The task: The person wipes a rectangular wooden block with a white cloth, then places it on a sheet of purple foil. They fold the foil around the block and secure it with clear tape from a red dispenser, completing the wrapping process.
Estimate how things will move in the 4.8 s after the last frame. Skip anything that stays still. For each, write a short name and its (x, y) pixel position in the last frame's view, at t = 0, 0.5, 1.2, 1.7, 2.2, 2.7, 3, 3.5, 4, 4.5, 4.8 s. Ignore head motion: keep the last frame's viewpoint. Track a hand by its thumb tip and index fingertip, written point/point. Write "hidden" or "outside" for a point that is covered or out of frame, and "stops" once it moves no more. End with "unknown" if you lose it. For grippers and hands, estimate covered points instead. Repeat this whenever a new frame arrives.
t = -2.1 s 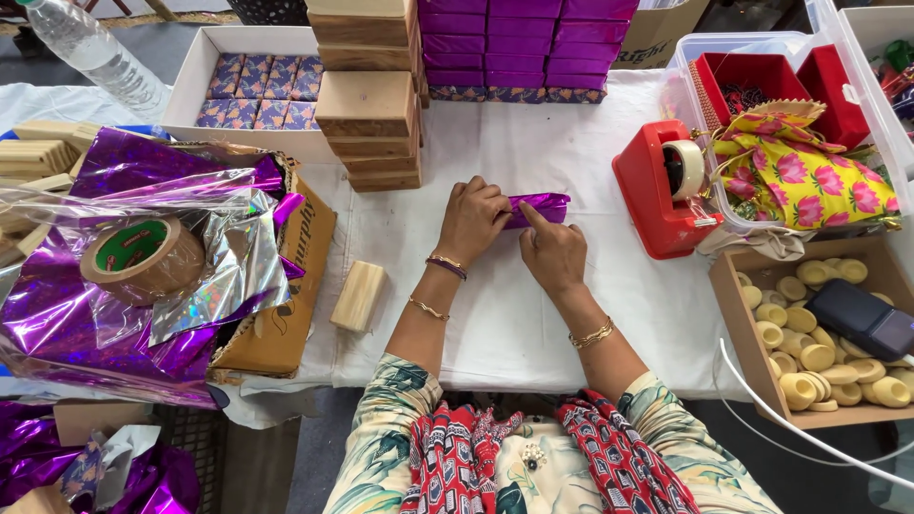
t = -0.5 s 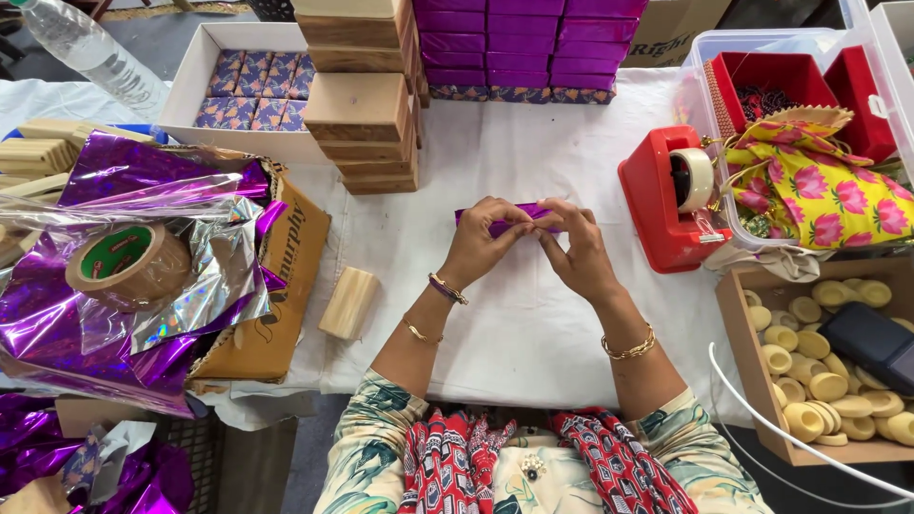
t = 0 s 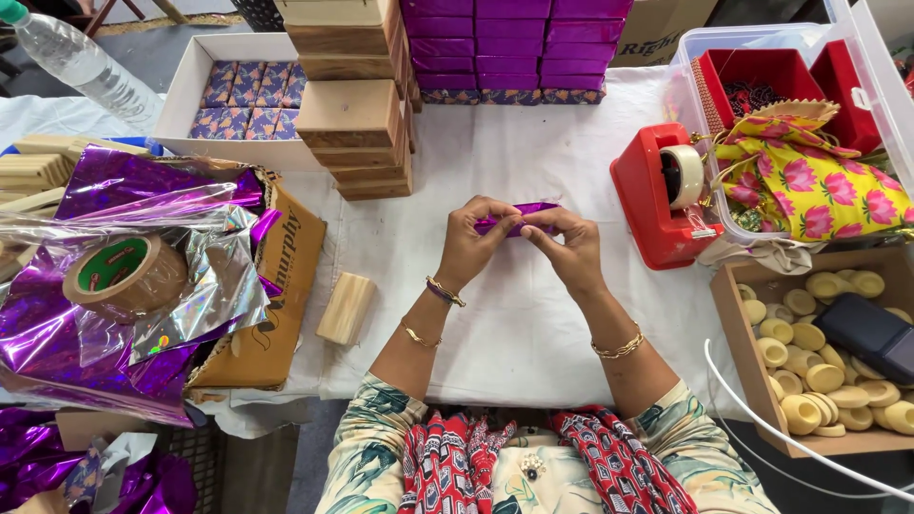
wooden block wrapped in purple foil: (514, 220) (513, 217) (520, 206) (518, 205) (519, 205) (518, 206) (517, 187) (547, 218) (530, 222) (526, 229) (521, 227)
left hand: (517, 218)/(516, 214) (504, 237)/(501, 191) (511, 232)/(506, 208) (509, 230)/(504, 208) (514, 234)/(504, 208) (512, 232)/(497, 198) (517, 213)/(498, 187) (532, 240)/(513, 183) (501, 230)/(510, 207) (499, 223)/(483, 174) (472, 202)/(473, 187)
right hand: (522, 229)/(523, 219) (581, 194)/(579, 200) (533, 198)/(536, 205) (535, 196)/(537, 205) (536, 202)/(538, 207) (540, 206)/(544, 204) (527, 212)/(533, 191) (520, 226)/(535, 194) (523, 228)/(525, 200) (517, 237)/(523, 209) (521, 232)/(528, 208)

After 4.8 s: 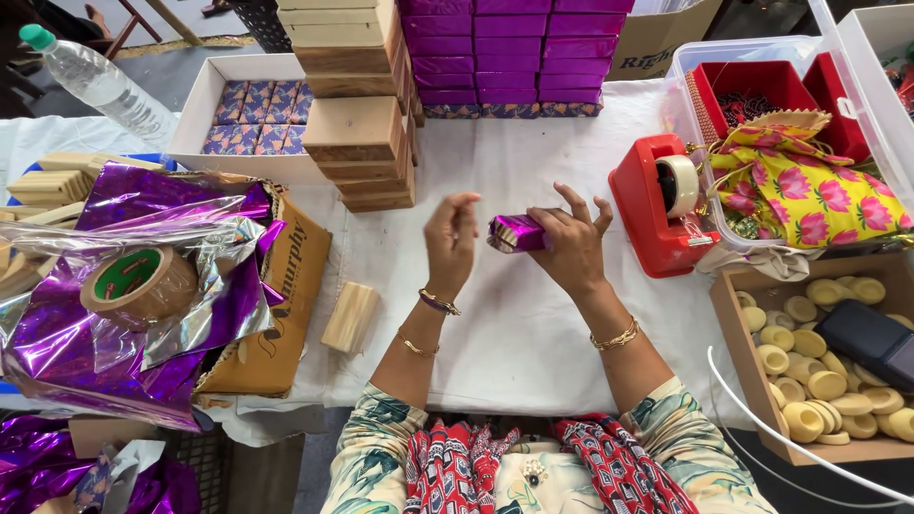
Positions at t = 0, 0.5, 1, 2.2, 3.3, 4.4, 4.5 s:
wooden block wrapped in purple foil: (521, 234) (518, 235) (523, 235) (506, 249) (523, 240) stops
left hand: (473, 210)/(474, 196) (485, 220)/(491, 207) (487, 226)/(485, 190) (483, 226)/(481, 194) (515, 227)/(513, 203) (523, 230)/(512, 199) (522, 230)/(512, 199)
right hand: (521, 239)/(528, 215) (518, 239)/(526, 218) (511, 255)/(522, 237) (499, 276)/(510, 255) (527, 228)/(530, 215) (529, 212)/(547, 182) (530, 212)/(554, 185)

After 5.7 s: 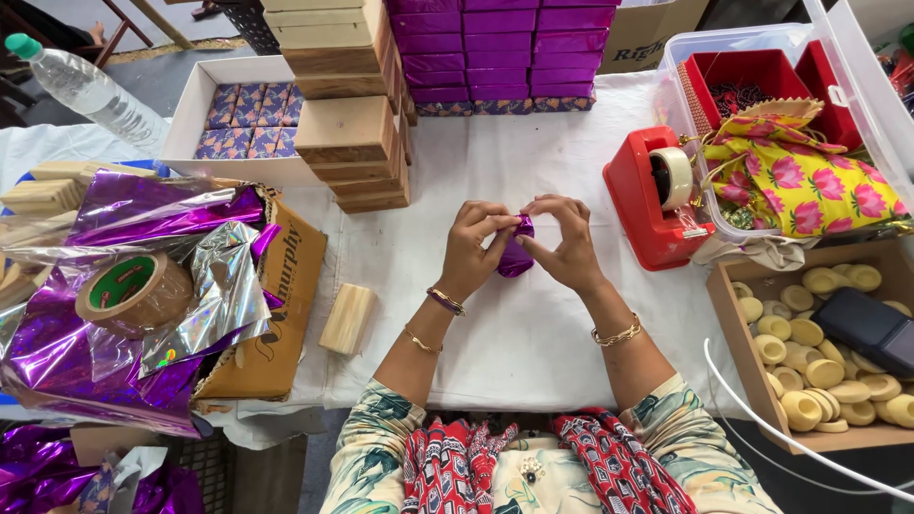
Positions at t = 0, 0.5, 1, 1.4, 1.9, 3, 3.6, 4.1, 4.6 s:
right hand: (520, 237)/(530, 216) (522, 238)/(524, 227) (519, 236)/(529, 223) (603, 208)/(607, 203) (696, 220)/(706, 217) (701, 238)/(739, 223) (705, 239)/(736, 233) stops

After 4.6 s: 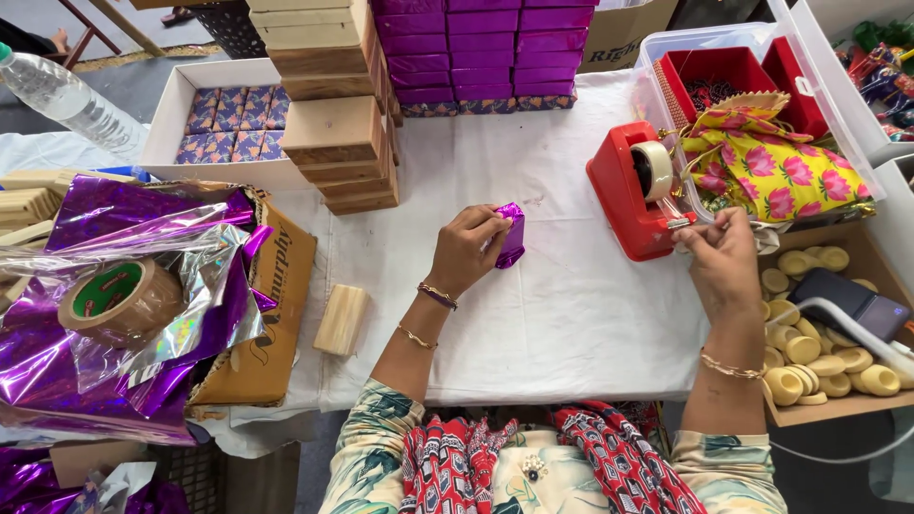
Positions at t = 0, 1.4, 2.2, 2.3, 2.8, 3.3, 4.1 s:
left hand: (505, 227)/(508, 224) (510, 235)/(508, 209) (508, 234)/(511, 223) (509, 234)/(510, 222) (507, 234)/(506, 223) (492, 216)/(486, 184) (504, 241)/(494, 202)
right hand: (685, 228)/(713, 222) (522, 227)/(555, 208) (521, 225)/(546, 224) (521, 225)/(545, 224) (517, 227)/(540, 233) (554, 209)/(551, 218) (504, 238)/(504, 213)

